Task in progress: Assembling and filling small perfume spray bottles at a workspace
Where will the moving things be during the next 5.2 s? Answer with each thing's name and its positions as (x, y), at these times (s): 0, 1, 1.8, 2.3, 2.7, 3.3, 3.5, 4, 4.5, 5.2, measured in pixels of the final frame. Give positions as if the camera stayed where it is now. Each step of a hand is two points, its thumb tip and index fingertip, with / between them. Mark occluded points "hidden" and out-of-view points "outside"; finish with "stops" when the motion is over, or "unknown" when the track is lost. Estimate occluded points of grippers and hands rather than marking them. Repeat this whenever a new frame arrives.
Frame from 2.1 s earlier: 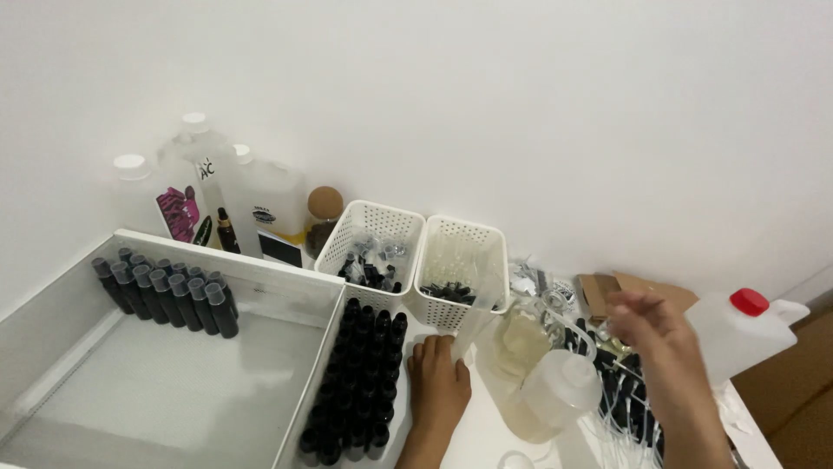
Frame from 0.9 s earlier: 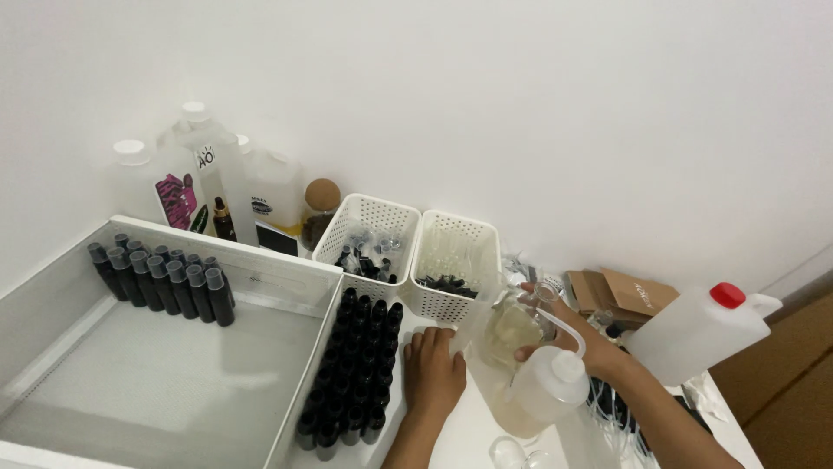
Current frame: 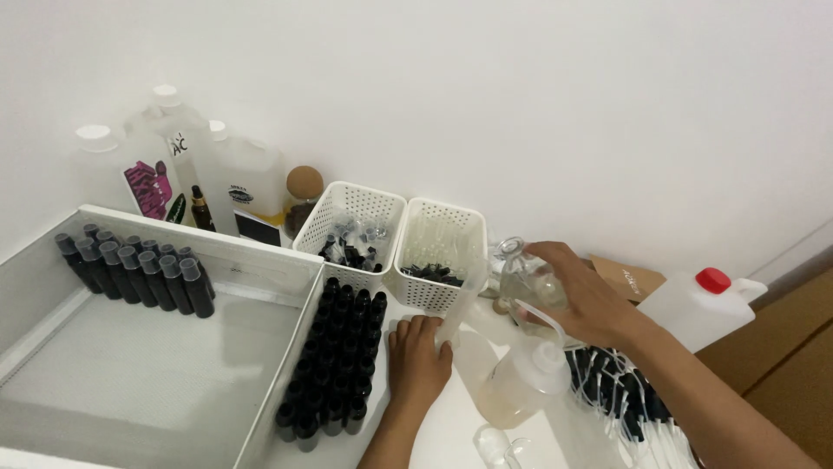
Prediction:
right hand: (521, 310)/(524, 250) (530, 318)/(511, 259) (534, 317)/(512, 257) (541, 315)/(513, 257) (539, 310)/(506, 253) stops

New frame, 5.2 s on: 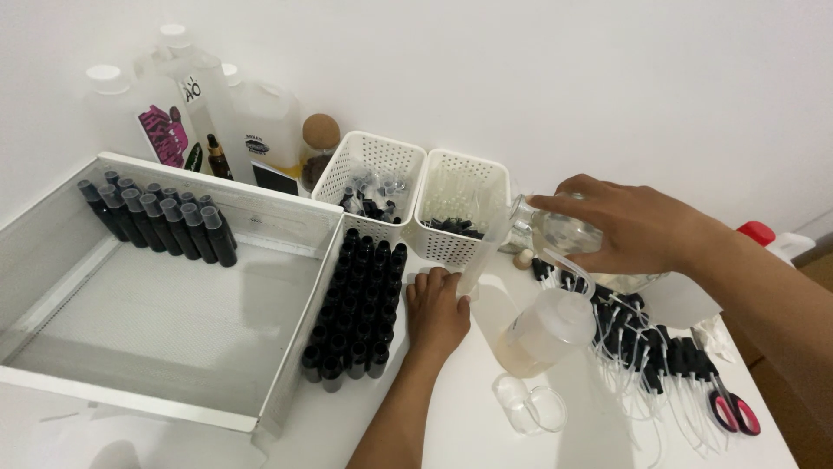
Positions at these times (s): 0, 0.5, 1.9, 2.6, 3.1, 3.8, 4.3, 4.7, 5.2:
clear glass bottle of pale yellow perfume: (577, 238) (576, 238) (568, 245) (535, 266) (531, 269) stops
translucent squeeze bottle with bent spout: (545, 334) (545, 334) (545, 334) (545, 334) (545, 334) (545, 332) (579, 328) (581, 339) (587, 336)
right hand: (564, 259)/(531, 200) (565, 261)/(531, 200) (552, 273)/(536, 203) (542, 282)/(544, 224) (540, 290)/(550, 222) (528, 355)/(559, 308) (567, 346)/(587, 306) (566, 347)/(591, 321) (575, 345)/(601, 310)

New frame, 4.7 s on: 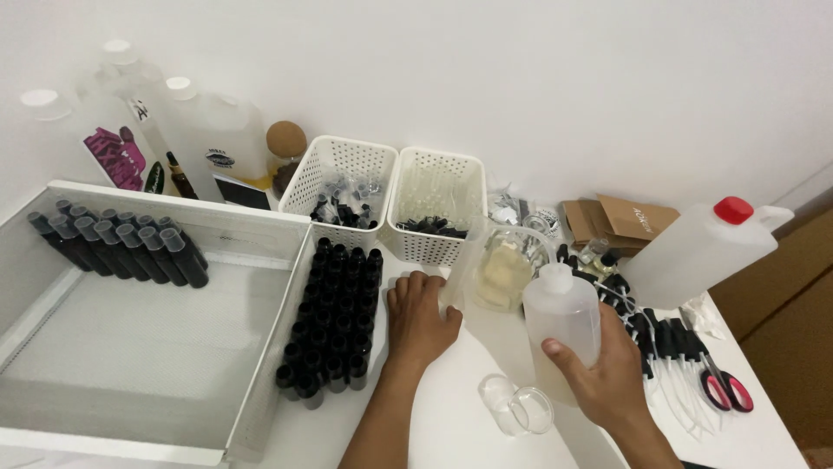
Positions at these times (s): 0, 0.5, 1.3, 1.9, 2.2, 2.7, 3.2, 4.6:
translucent squeeze bottle with bent spout: (564, 332) (570, 329) (578, 328) (580, 326) (581, 327) stops
right hand: (550, 341)/(575, 311) (559, 338)/(583, 300) (567, 336)/(590, 297) (570, 335)/(594, 306) (571, 336)/(595, 303) (575, 333)/(600, 297) stops

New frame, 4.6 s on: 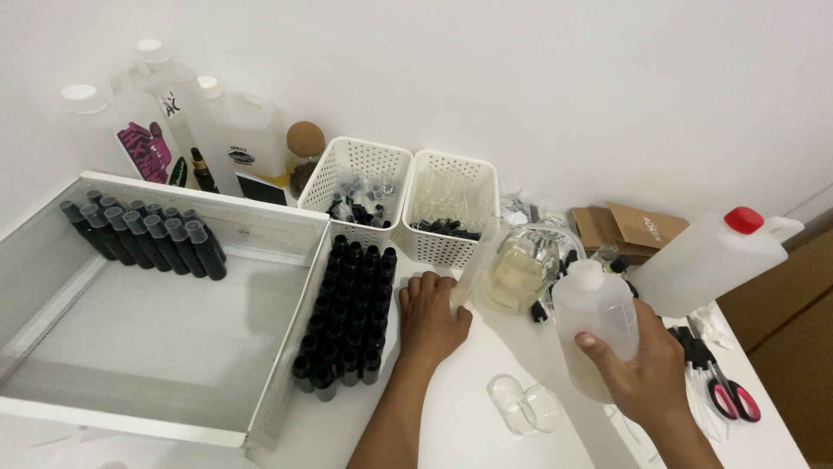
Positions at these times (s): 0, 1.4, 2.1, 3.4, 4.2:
translucent squeeze bottle with bent spout: (596, 330) (551, 327) stops
plastic graduated cylinder: (478, 264) (478, 264) (478, 264) (480, 253) (595, 148)
small clear glass beaker: (523, 404) (523, 404) (534, 396) (410, 207) (420, 214)
left hand: (461, 310)/(454, 286) (442, 303)/(450, 276) (437, 271)/(443, 267) (433, 215)/(390, 184) (442, 226)/(412, 191)
right hand: (587, 336)/(612, 303) (547, 350)/(568, 302) (532, 422)/(534, 371) (483, 244)/(505, 225) (604, 71)/(578, 63)

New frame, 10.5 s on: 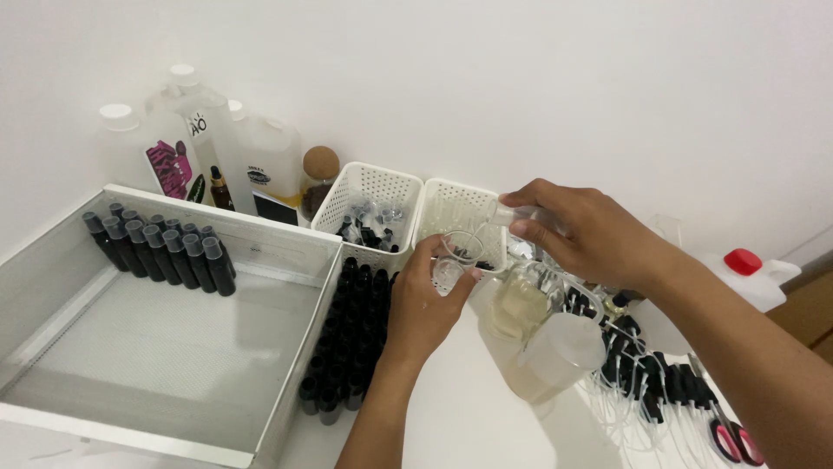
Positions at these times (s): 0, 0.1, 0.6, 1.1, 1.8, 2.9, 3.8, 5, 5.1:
plastic graduated cylinder: (566, 224) (567, 223) (568, 223) (567, 222) (567, 220) (553, 238) (480, 329) hidden hidden
small clear glass beaker: (456, 261) (456, 261) (457, 262) (457, 262) (457, 261) (456, 258) (411, 234) (495, 305) (503, 310)
left hand: (478, 272)/(447, 238) (478, 271)/(447, 237) (477, 273)/(448, 238) (477, 271)/(447, 237) (475, 272)/(446, 239) (474, 271)/(448, 235) (431, 249)/(406, 220) (503, 335)/(482, 282) (501, 336)/(485, 287)
right hand: (514, 227)/(507, 211) (514, 224)/(507, 211) (515, 224)/(509, 211) (515, 225)/(509, 211) (512, 223)/(508, 208) (499, 246)/(480, 234) (484, 312)/(491, 293) (492, 328)/(505, 266) (499, 332)/(513, 273)

